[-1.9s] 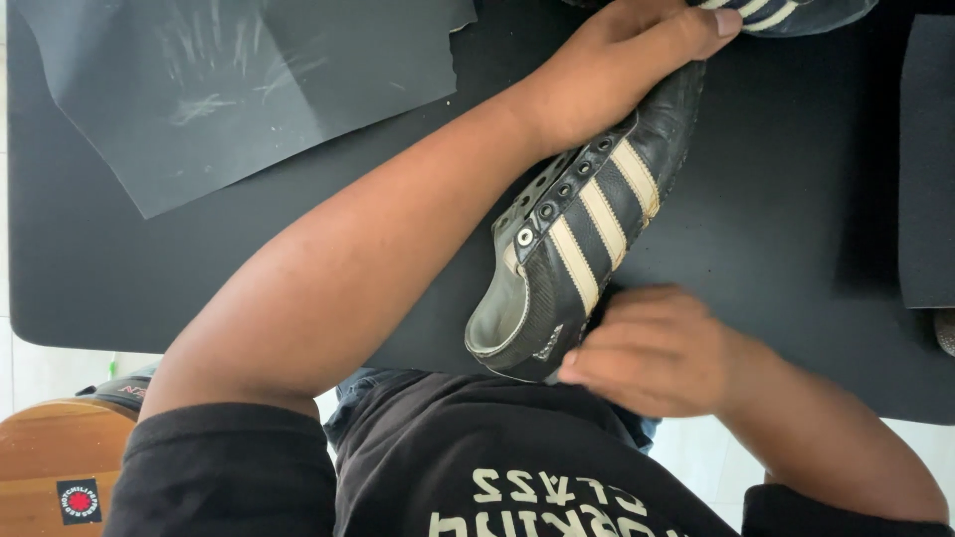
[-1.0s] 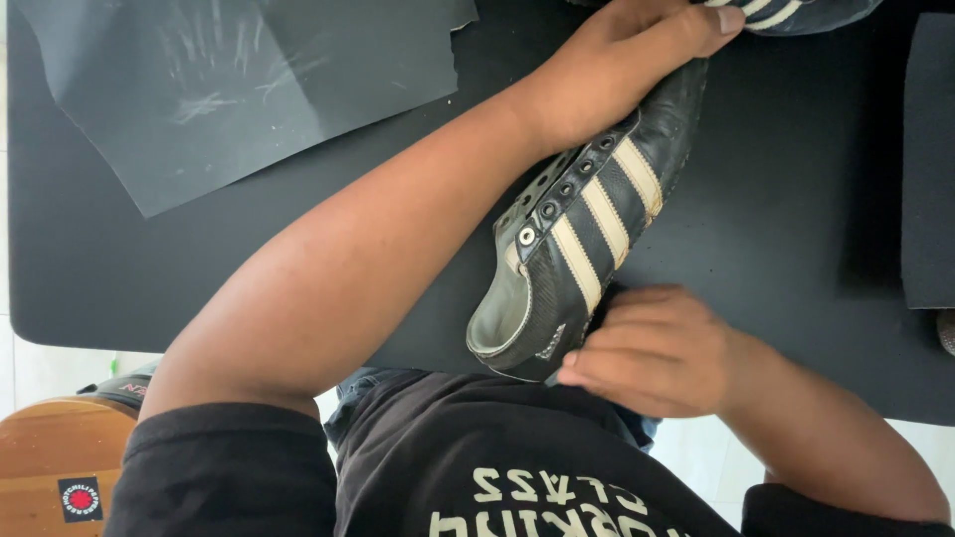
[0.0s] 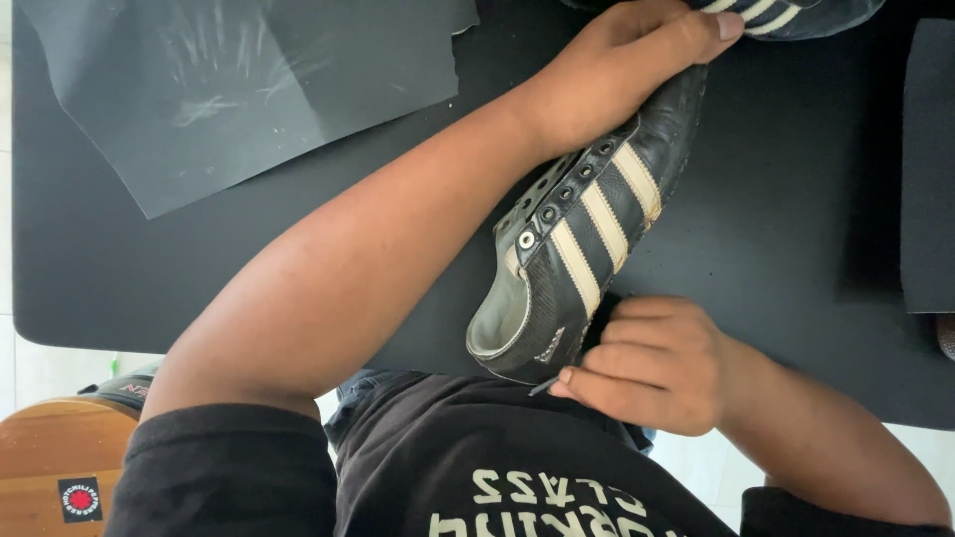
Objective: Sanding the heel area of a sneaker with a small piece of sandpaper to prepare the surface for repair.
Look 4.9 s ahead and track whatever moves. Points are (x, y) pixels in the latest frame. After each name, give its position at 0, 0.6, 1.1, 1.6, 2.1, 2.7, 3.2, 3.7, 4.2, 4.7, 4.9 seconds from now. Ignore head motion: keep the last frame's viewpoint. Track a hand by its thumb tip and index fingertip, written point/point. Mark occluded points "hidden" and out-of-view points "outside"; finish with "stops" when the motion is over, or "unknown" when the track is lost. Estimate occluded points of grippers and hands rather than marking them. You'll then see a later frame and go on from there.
black sneaker with white stripes: (591, 234) (590, 234) (590, 233) (588, 235) (583, 232) (585, 232) (566, 232) (535, 206) (497, 188) (510, 210) (507, 208)
small piece of sandpaper: (545, 386) (586, 373) (611, 318) (623, 318) (617, 338) (606, 332) (596, 312) (584, 297) (596, 225) (616, 173) (604, 191)
left hand: (736, 19)/(651, 69) (738, 19)/(654, 66) (738, 20)/(657, 63) (738, 22)/(660, 65) (730, 19)/(678, 79) (735, 18)/(652, 57) (681, 49)/(669, 96) (634, 4)/(641, 62) outside/(591, 39) (610, 42)/(610, 90) (612, 45)/(612, 97)
right hand: (547, 380)/(576, 378) (613, 387)/(606, 369) (623, 317)/(633, 306) (618, 325)/(643, 294) (631, 335)/(619, 325) (616, 335)/(618, 340) (612, 290)/(598, 311) (601, 276)/(599, 309) (609, 209)/(611, 234) (636, 143)/(616, 180) (621, 161)/(612, 198)

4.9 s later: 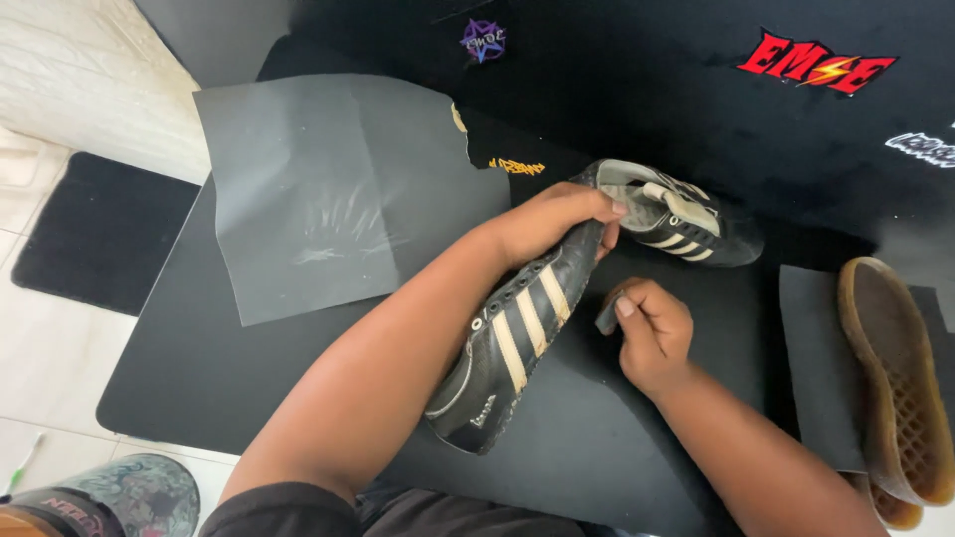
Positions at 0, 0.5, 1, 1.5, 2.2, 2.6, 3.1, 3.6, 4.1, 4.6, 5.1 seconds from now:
black sneaker with white stripes: (522, 327) (524, 318) (540, 310) (547, 304) (551, 304) stops
small piece of sandpaper: (607, 315) (578, 372) (553, 394) (540, 390) (531, 411) (550, 372) (538, 392) (546, 378) (543, 385) (538, 394) (546, 378)
left hand: (619, 208)/(617, 243) (625, 176)/(625, 204) (654, 161)/(650, 197) (662, 156)/(653, 194) stops
right hand: (623, 292)/(614, 321) (586, 353)/(583, 375) (558, 399)/(561, 400) (546, 392)/(556, 401) (537, 417)/(553, 416) (557, 376)/(574, 389) (543, 400)/(561, 403) (552, 389)/(566, 392) (549, 395)/(565, 402) (544, 400)/(563, 401) (547, 384)/(572, 390)

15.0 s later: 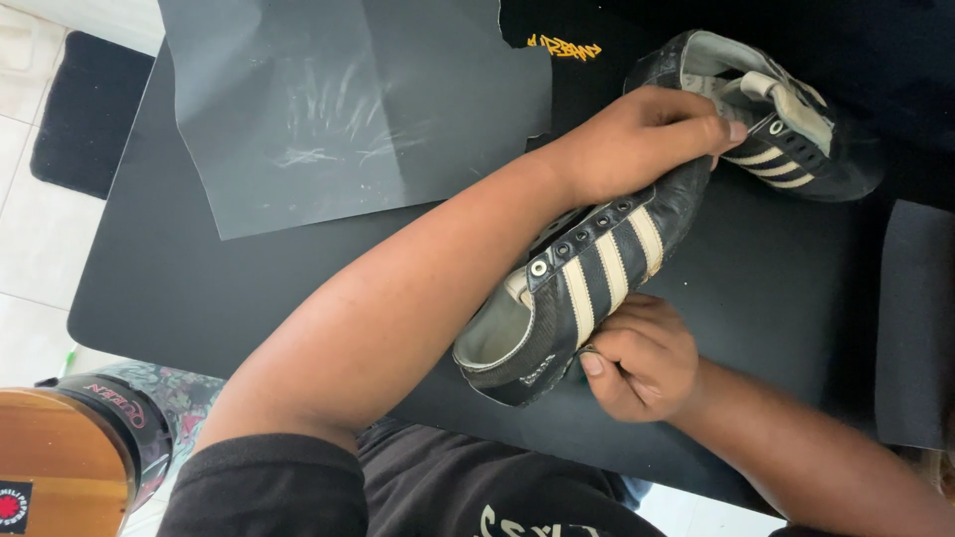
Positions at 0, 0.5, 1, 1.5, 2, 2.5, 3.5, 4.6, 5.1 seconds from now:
small piece of sandpaper: (585, 351) (580, 356) (581, 353) (578, 355) (571, 367) (578, 355) (575, 360) (570, 370) (575, 362)
right hand: (592, 356)/(598, 363) (586, 362)/(596, 366) (590, 361)/(597, 368) (586, 363)/(596, 367) (578, 374)/(587, 377) (586, 361)/(593, 368) (583, 368)/(592, 374) (577, 377)/(587, 377) (583, 368)/(592, 374)

